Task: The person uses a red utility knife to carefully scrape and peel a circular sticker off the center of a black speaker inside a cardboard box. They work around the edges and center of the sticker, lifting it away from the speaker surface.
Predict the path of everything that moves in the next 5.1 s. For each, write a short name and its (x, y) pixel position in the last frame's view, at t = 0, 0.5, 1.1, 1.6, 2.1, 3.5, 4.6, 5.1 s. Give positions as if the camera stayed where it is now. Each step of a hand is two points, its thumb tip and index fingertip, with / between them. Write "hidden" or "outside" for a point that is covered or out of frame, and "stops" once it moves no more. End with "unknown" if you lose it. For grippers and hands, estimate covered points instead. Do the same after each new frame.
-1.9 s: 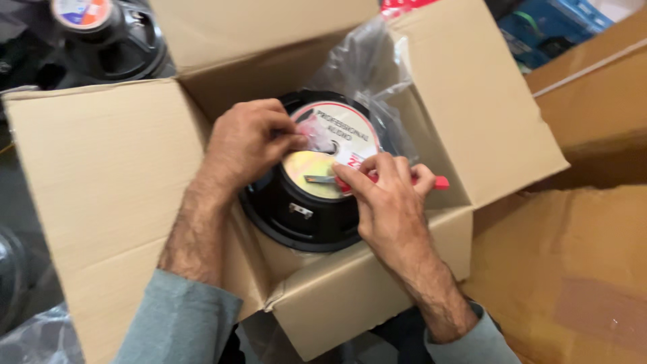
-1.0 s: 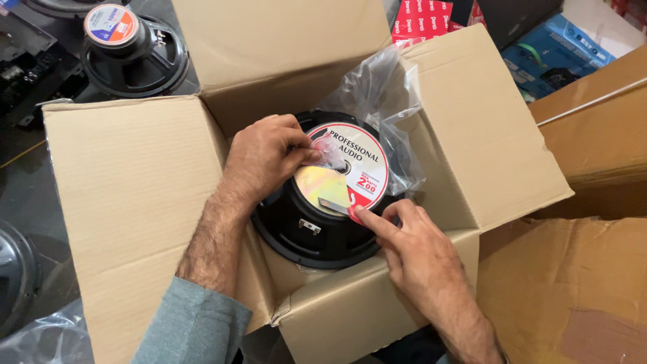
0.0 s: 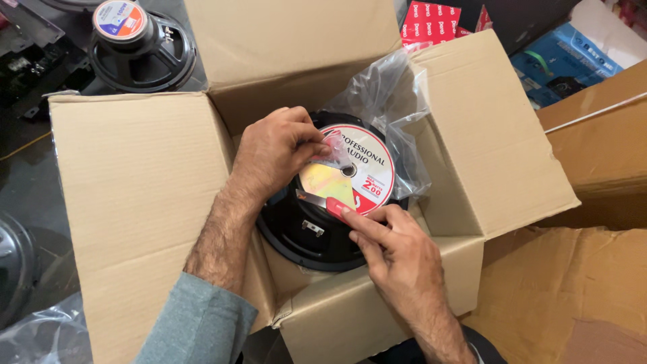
red utility knife: (351, 215) (361, 194) (361, 186) (359, 188) (358, 185) (357, 184) (356, 188) (349, 191)
left hand: (329, 151)/(318, 143) (332, 150)/(319, 142) (331, 150)/(320, 142) (331, 149)/(321, 141) (332, 147)/(322, 140) (333, 144)/(324, 137) (335, 141)/(327, 134) (337, 136)/(327, 131)
right hand: (354, 234)/(346, 211) (364, 213)/(344, 185) (368, 209)/(342, 179) (365, 211)/(341, 180) (366, 211)/(342, 178) (359, 213)/(338, 179) (356, 214)/(338, 180) (350, 215)/(332, 182)

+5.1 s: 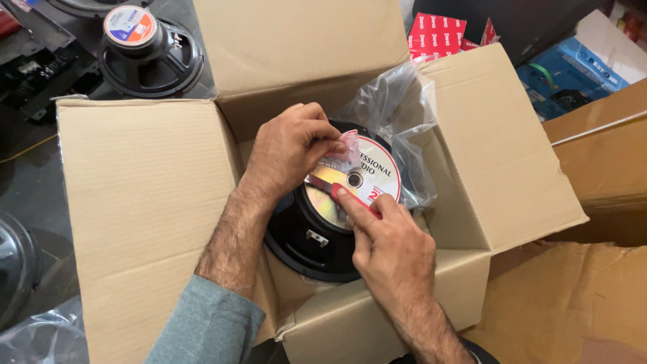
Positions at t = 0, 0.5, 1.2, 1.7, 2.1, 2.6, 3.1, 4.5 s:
red utility knife: (355, 201) (361, 199) (366, 209) (358, 207) (351, 209) (353, 209) (360, 202) (568, 178)
round red and white sticker: (365, 167) (367, 165) (367, 167) (372, 167) (369, 166) (371, 164) (373, 164) (383, 169)
left hand: (343, 146)/(334, 141) (344, 141)/(339, 137) (353, 140)/(351, 134) (355, 140)/(354, 132) (359, 138)/(358, 130) (363, 133)/(362, 127) (368, 134)/(367, 128) (394, 175)/(394, 171)
right hand: (355, 226)/(338, 192) (360, 223)/(347, 189) (365, 234)/(364, 210) (352, 229)/(354, 208) (351, 234)/(352, 213) (352, 234)/(353, 216) (355, 228)/(358, 209) (575, 190)/(598, 165)

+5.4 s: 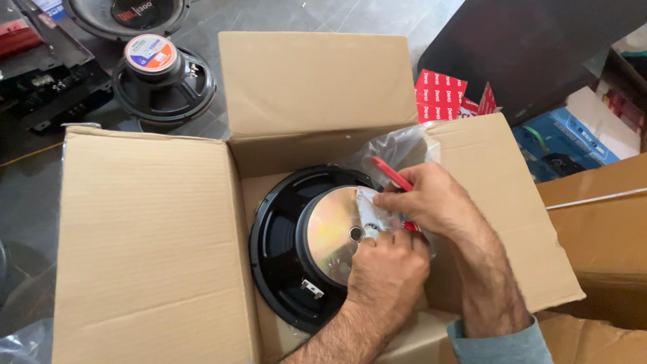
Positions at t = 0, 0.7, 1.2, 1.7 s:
red utility knife: (398, 180) (443, 209) (449, 235) (438, 266)
round red and white sticker: (376, 217) (390, 239) (388, 234) (392, 238)
left hand: (410, 262)/(407, 249) (448, 325)/(440, 316) (427, 296)/(412, 266) (395, 276)/(380, 257)
right hand: (377, 200)/(388, 200) (411, 219)/(420, 228) (414, 242)/(417, 254) (398, 262)/(400, 275)

